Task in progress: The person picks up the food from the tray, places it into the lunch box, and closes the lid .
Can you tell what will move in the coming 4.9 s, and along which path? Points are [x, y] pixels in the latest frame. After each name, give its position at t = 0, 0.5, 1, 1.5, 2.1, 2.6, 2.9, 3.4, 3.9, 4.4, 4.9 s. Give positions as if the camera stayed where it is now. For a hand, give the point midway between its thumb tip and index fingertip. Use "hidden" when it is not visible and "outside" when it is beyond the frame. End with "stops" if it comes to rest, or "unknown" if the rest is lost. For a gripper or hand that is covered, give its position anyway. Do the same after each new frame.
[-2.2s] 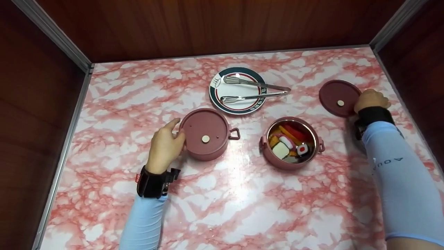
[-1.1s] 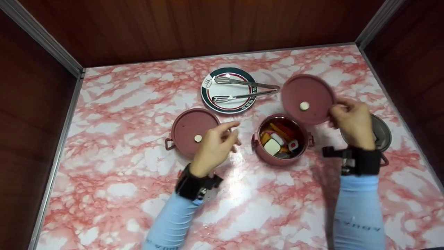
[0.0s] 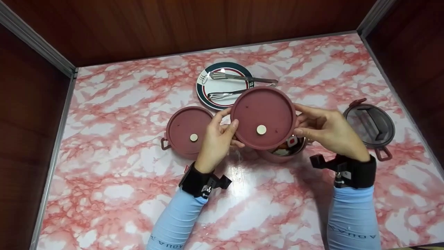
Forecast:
maroon round lid with white knob: [263, 118] [280, 124] [282, 130] stops
maroon steel-lined lunch box tier with food: [283, 153] [283, 153] [283, 153] [283, 153] [283, 153] [283, 153] [283, 153] [283, 153] [283, 153] [282, 140] [283, 139]
left hand: [240, 113] [257, 119] [262, 124] stops
right hand: [296, 116] [306, 116] [308, 126] [308, 127] [308, 128] [309, 129] [310, 128] [304, 118] stops

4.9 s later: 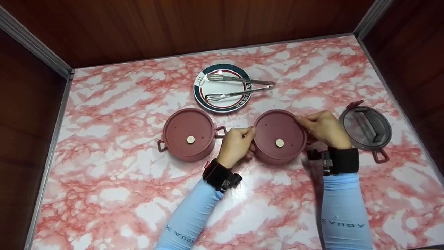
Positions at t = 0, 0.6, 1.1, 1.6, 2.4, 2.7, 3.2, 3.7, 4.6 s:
maroon round lid with white knob: [280, 134] [280, 133] [280, 134] [280, 135] [278, 136] [278, 136] [275, 138] [269, 141] [269, 141]
maroon steel-lined lunch box tier with food: [279, 142] [279, 142] [279, 142] [279, 143] [278, 145] [277, 145] [274, 147] [269, 148] [268, 149]
left hand: [260, 126] [260, 120] [259, 120] [260, 123] [258, 127] [258, 127] [255, 127] [250, 128] [261, 115]
right hand: [298, 119] [296, 113] [297, 113] [298, 118] [298, 119] [299, 119] [296, 124] [285, 119] [275, 115]

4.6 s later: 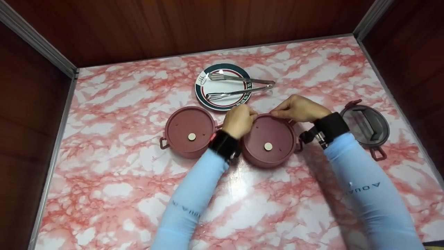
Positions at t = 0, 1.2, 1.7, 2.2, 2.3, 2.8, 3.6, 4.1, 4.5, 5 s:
left hand: [261, 113] [260, 134] [260, 137] [260, 138] [260, 138] [255, 126] [251, 128] stops
right hand: [274, 113] [290, 136] [291, 137] [288, 138] [288, 138] [293, 126] [293, 132] stops

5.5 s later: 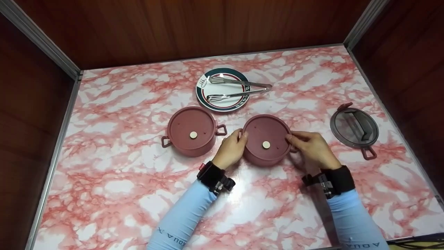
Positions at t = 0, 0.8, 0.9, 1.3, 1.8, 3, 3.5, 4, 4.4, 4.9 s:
maroon round lid with white knob: [266, 137] [267, 137] [266, 137] [265, 138] [243, 119] [188, 117] [188, 117] [203, 119] [219, 121] [234, 122]
maroon steel-lined lunch box tier with food: [266, 144] [266, 144] [266, 145] [265, 146] [243, 128] [189, 127] [189, 127] [204, 129] [220, 131] [235, 131]
maroon lidded lunch box tier with handles: [192, 131] [192, 131] [192, 131] [192, 131] [192, 131] [192, 131] [194, 150] [207, 152] [221, 154] [234, 155]
left hand: [250, 131] [246, 129] [246, 129] [245, 131] [219, 109] [167, 111] [169, 112] [183, 115] [198, 115] [214, 116]
right hand: [290, 132] [290, 134] [290, 134] [289, 137] [271, 115] [212, 114] [214, 111] [230, 112] [246, 115] [260, 117]

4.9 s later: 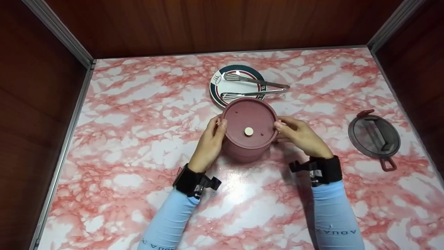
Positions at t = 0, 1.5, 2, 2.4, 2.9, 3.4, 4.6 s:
left hand: [229, 115] [219, 121] [222, 121] [221, 119] [225, 121] [221, 122] [219, 127]
right hand: [277, 119] [285, 126] [282, 126] [283, 122] [282, 123] [284, 124] [283, 129]

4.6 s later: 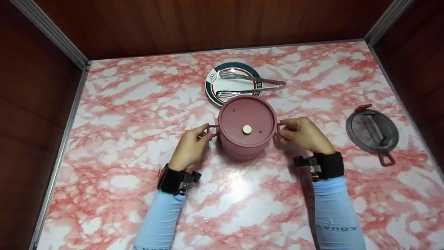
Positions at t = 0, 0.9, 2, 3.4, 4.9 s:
left hand: [214, 126] [221, 120] [223, 119] [228, 121] [224, 107]
right hand: [280, 126] [275, 114] [274, 118] [273, 116] [272, 104]

